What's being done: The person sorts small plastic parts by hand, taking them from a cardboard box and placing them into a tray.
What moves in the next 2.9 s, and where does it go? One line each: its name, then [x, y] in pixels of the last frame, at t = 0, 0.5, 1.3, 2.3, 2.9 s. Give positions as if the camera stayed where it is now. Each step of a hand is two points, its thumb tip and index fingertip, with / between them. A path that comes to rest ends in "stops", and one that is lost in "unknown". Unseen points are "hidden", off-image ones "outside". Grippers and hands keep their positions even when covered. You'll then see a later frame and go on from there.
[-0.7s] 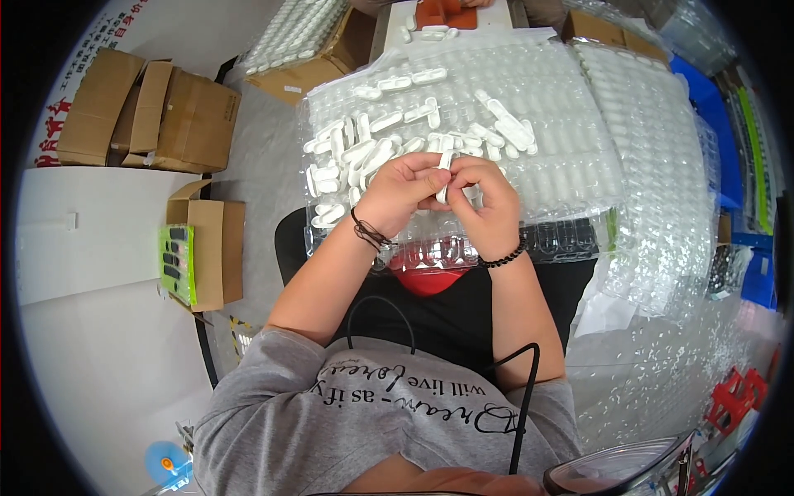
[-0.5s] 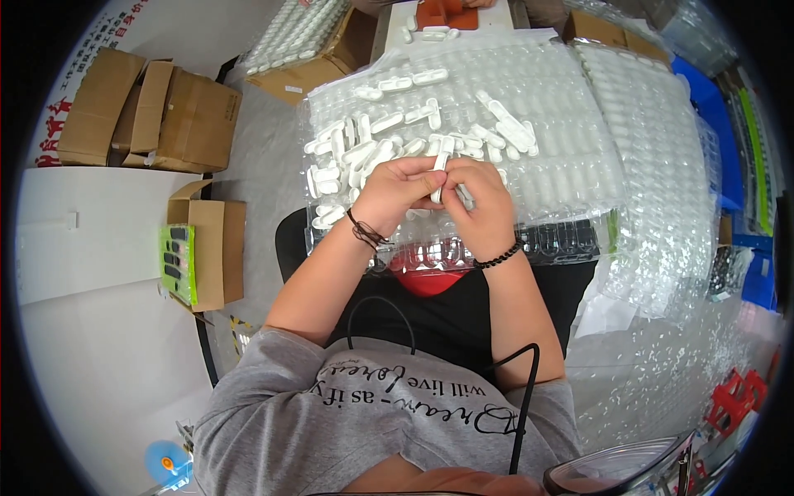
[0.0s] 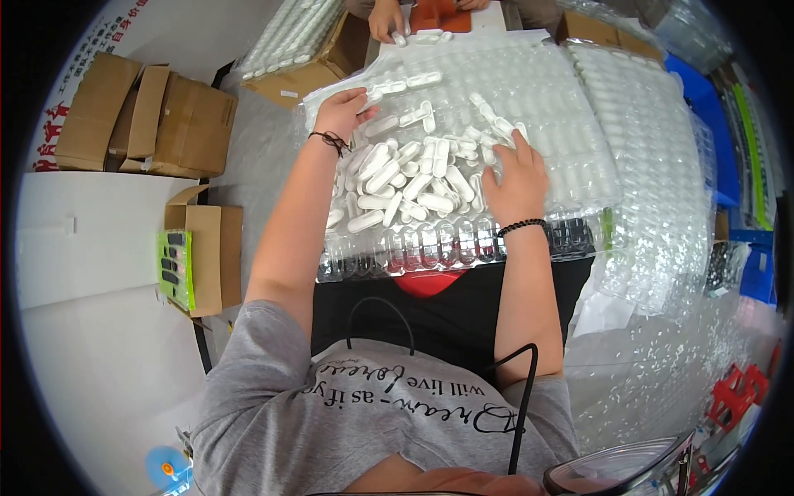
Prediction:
white oblong plastic casing: [360, 99] [339, 99] [332, 107] stops
white oblong plastic shell: [381, 125] [381, 125] [443, 152] [452, 155] [444, 156]
white oblong plastic cover: [506, 134] [507, 139] [506, 151] [467, 167] [452, 170]
left hand: [368, 97]/[370, 94] [353, 94]/[348, 89] [438, 162]/[450, 148] [450, 175]/[452, 149] [442, 172]/[447, 150]
right hand: [495, 171]/[502, 150] [497, 171]/[503, 152] [492, 166]/[497, 150] [463, 180]/[459, 162] [457, 184]/[452, 161]

